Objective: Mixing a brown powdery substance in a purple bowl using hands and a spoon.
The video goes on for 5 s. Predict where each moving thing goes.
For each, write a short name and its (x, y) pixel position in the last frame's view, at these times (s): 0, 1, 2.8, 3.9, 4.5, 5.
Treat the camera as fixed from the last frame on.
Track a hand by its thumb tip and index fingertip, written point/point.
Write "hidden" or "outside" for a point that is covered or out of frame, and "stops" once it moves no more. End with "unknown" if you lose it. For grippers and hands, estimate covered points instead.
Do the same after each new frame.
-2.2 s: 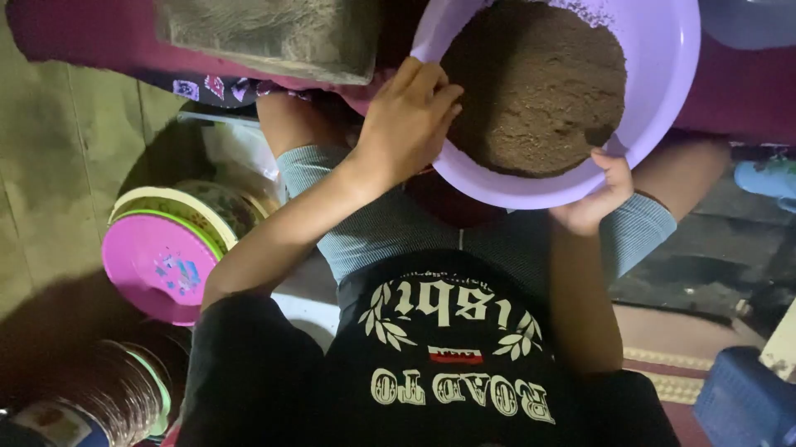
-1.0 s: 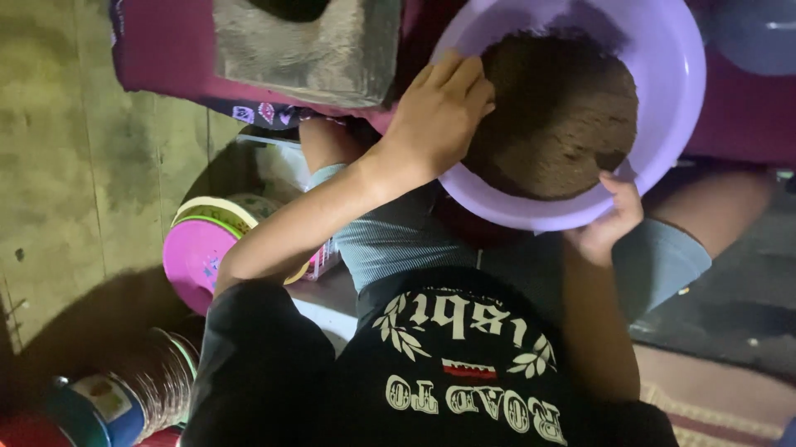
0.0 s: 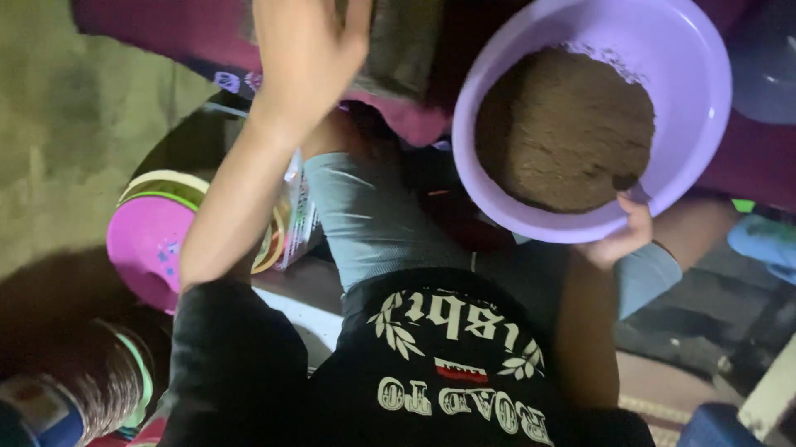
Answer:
purple plastic bowl: (592, 115) (595, 127) (611, 119) (578, 124) (599, 126) (622, 125)
right hand: (624, 203)/(623, 169) (636, 206)/(635, 191) (650, 202)/(626, 162) (603, 210)/(612, 204) (621, 210)/(623, 205) (647, 216)/(616, 177)

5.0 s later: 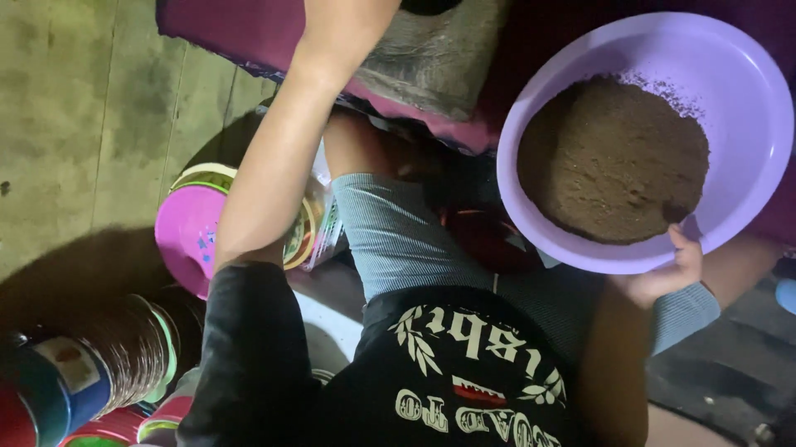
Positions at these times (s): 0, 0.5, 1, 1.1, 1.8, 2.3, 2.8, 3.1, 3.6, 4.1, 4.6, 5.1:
purple plastic bowl: (644, 143) (635, 136) (625, 145) (625, 149) (627, 145) (624, 139) (642, 146) (640, 146) (628, 151) (614, 154) (619, 160) (646, 166)
right hand: (667, 237)/(636, 195) (629, 214)/(662, 222) (647, 232)/(648, 231) (648, 234)/(646, 233) (642, 225)/(652, 226) (650, 224)/(648, 224) (664, 234)/(663, 211) (673, 229)/(670, 193) (639, 228)/(657, 230) (638, 236)/(646, 233) (644, 241)/(643, 225) (675, 248)/(691, 202)

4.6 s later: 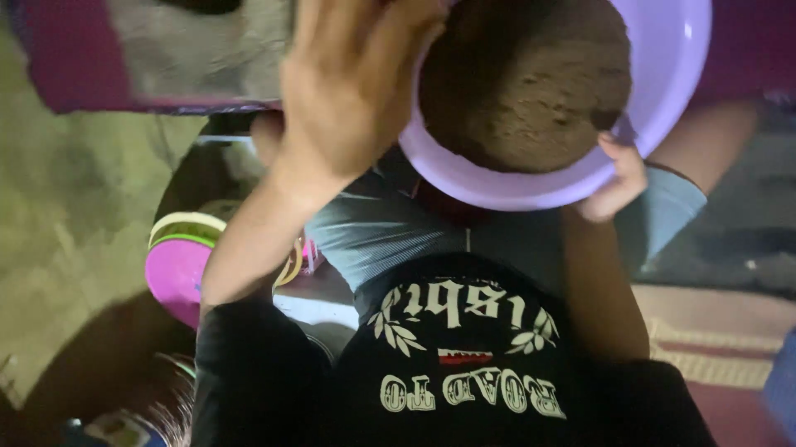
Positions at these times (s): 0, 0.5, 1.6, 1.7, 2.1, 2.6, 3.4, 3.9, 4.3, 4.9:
purple plastic bowl: (553, 68) (560, 72) (514, 63) (513, 63) (522, 63) (526, 55) (533, 48) (527, 53) (530, 57) (533, 58)
left hand: (434, 19)/outside (218, 15)/(204, 16) (547, 98)/(550, 88) (544, 101)/(557, 84) (541, 76)/(548, 68) outside/(138, 5) (364, 140)/(369, 139) (400, 135)/(412, 126) (416, 129)/(415, 122) (403, 127)/(414, 123)
right hand: (603, 146)/(600, 128) (613, 151)/(617, 95) (569, 140)/(579, 131) (586, 141)/(576, 128) (599, 139)/(592, 121) (589, 139)/(583, 96) (605, 112)/(567, 108) (566, 142)/(594, 127) (588, 131)/(586, 125) (591, 130)/(607, 129)

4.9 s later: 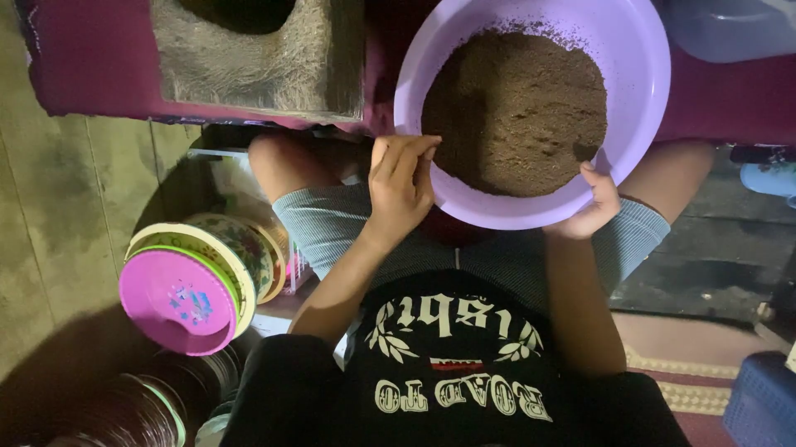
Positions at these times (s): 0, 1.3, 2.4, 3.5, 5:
purple plastic bowl: (532, 99) (518, 102) (521, 99) (531, 86) (520, 82)
left hand: (429, 144)/(442, 140) (433, 144)/(416, 110) (436, 146)/(422, 113) (410, 148)/(389, 108) (412, 107)/(387, 37)
right hand: (583, 164)/(595, 165) (550, 185)/(568, 174) (553, 182)/(572, 178) (533, 200)/(555, 195) (581, 166)/(585, 135)

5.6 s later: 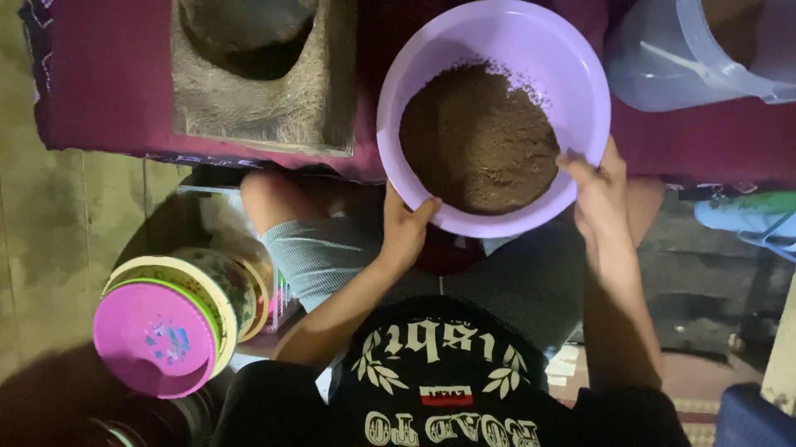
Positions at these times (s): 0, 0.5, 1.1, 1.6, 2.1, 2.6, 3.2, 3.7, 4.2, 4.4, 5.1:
purple plastic bowl: (494, 118) (522, 120) (515, 121) (516, 121) (518, 131) (515, 141) (510, 138) (503, 139) (510, 137) stops
left hand: (440, 208)/(401, 164) (415, 197)/(406, 173) (418, 193)/(407, 177) (420, 192)/(411, 174) (418, 181)/(413, 146) (476, 144)/(490, 118) (557, 109)/(574, 100) (556, 101)/(559, 102) (559, 105)/(565, 105) (557, 112)/(555, 113) (551, 115)/(563, 110)
right hand: (560, 162)/(584, 125) (544, 210)/(571, 189) (539, 211)/(564, 194) (536, 219)/(559, 199) (536, 232)/(562, 201) (533, 233)/(565, 207) (541, 231)/(558, 209) (537, 230)/(553, 207) (543, 229)/(561, 202) stops

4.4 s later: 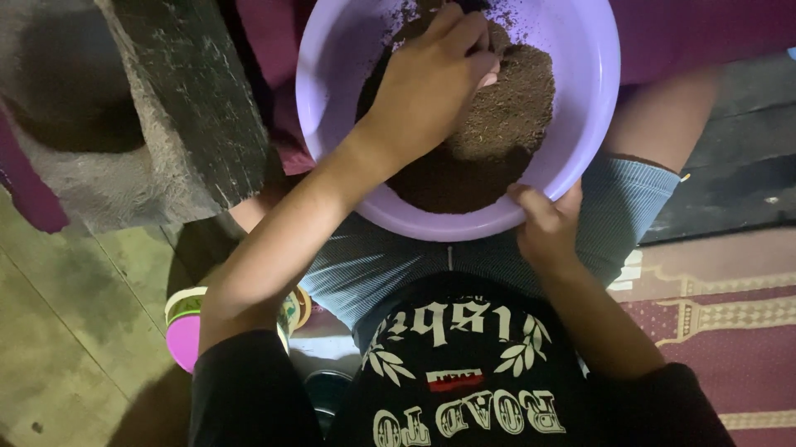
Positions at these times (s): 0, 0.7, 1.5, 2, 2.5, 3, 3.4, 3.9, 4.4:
purple plastic bowl: (458, 94) (458, 95) (458, 91) (469, 84) (461, 63) (429, 65) (429, 67) (407, 63) (396, 43)
left hand: (487, 68)/(484, 71) (483, 71)/(494, 62) (476, 57)/(470, 43) (85, 93)/(52, 81) (74, 91)/(67, 81) (242, 166)/(243, 165) (362, 150)/(354, 139) (394, 118)/(393, 99) (407, 115)/(428, 92)
right hand: (520, 197)/(540, 155) (520, 198)/(538, 157) (527, 197)/(543, 149) (522, 193)/(537, 149) (524, 168)/(534, 131) (488, 166)/(517, 115) (498, 164)/(521, 111) (484, 155)/(496, 95) (477, 128)/(487, 64)

